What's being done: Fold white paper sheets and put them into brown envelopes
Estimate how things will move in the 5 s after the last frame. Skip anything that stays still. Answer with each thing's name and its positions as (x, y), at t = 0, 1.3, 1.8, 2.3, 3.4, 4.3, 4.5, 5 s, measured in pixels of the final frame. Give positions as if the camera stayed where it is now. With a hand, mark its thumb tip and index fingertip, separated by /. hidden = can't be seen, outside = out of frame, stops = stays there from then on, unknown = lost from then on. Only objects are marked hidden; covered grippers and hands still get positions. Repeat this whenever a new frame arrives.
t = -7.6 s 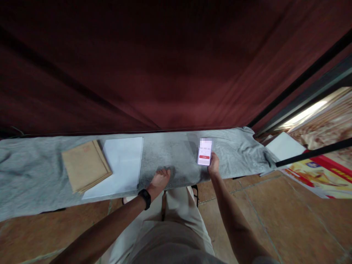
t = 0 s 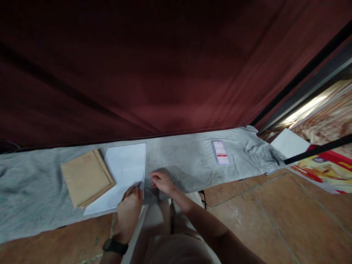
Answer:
white paper sheet: (124, 176) (134, 175) (174, 172) (184, 166) (177, 174) (178, 167) stops
left hand: (137, 194)/(139, 192) (142, 198)/(140, 188) (151, 190)/(150, 179) (171, 174)/(169, 166) (164, 169)/(165, 166) (183, 178)/(180, 167) (184, 185)/(180, 174) (176, 193)/(181, 183)
right hand: (152, 178)/(149, 177) (155, 170)/(154, 170) (189, 163)/(190, 166) (197, 157)/(195, 157) (194, 181)/(191, 173) (186, 174)/(182, 166) (178, 171)/(175, 163) (188, 160)/(186, 153)

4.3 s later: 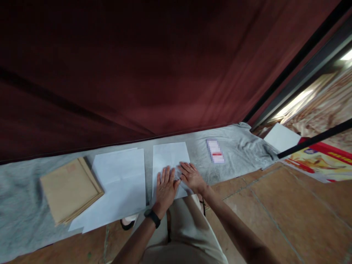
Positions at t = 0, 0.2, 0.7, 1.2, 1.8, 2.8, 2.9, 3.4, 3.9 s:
white paper sheet: (172, 169) (172, 169) (172, 169) (172, 167) (172, 169) (171, 162) (170, 162) (170, 159) (170, 159)
left hand: (177, 181)/(174, 170) (179, 188)/(175, 176) (171, 198)/(176, 187) (164, 197)/(173, 189) (154, 198)/(161, 193) (156, 174)/(155, 180) (157, 172)/(154, 178) (156, 166)/(153, 168) (155, 162)/(153, 163)
right hand: (180, 176)/(177, 168) (172, 174)/(168, 166) (182, 162)/(180, 155) (190, 198)/(182, 185) (195, 186)/(188, 183) (189, 167)/(191, 172) (189, 166)/(190, 170) (186, 160)/(189, 163) (185, 156)/(188, 159)

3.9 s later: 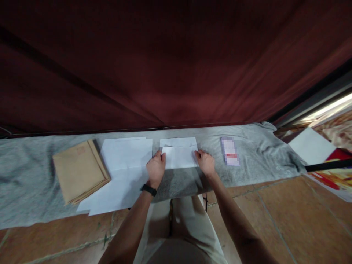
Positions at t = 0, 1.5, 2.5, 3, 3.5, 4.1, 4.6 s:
left hand: (164, 155)/(161, 155) (163, 146)/(161, 146) (178, 163)/(178, 152) (178, 162)/(178, 153) (173, 157)/(168, 148) (174, 150)/(168, 141) (172, 150)/(169, 142)
right hand: (196, 153)/(198, 156) (190, 149)/(192, 141) (182, 156)/(181, 148) (179, 155)/(178, 147) unknown

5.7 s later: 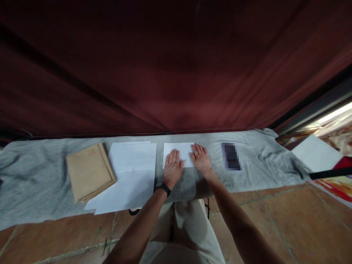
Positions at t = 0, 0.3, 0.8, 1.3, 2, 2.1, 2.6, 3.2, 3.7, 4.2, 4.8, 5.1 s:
white paper sheet: (180, 155) (181, 155) (182, 155) (182, 155) (181, 155) (182, 155) (182, 155) (181, 155) (190, 143) (184, 160) (182, 162) (182, 162)
left hand: (182, 162)/(179, 152) (175, 163)/(170, 153) (175, 163)/(170, 154) (179, 164)/(173, 154) (184, 169)/(183, 157) (184, 169)/(183, 158) (173, 170)/(169, 160) (171, 159)/(170, 158) (176, 150)/(177, 150) (171, 167)/(166, 157) (166, 168)/(162, 157) (179, 169)/(178, 157)

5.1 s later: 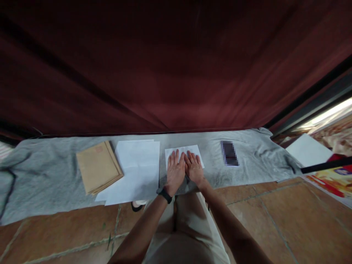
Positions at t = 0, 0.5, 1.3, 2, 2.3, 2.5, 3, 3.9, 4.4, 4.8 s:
left hand: (181, 164)/(181, 154) (182, 163)/(180, 153) (179, 163)/(175, 153) (185, 165)/(183, 156) (179, 167)/(175, 157) (176, 168)/(172, 159) (178, 167)/(179, 156) (176, 166)/(175, 155) (174, 152)/(174, 149) (172, 152)/(171, 154)
right hand: (185, 165)/(184, 155) (189, 162)/(189, 154) (183, 157)/(183, 149) (192, 157)/(192, 149) (192, 157)/(192, 149) (191, 157)/(192, 149) (189, 159)/(190, 151) (196, 177)/(198, 166) (196, 177)/(197, 166) (198, 173)/(198, 163)

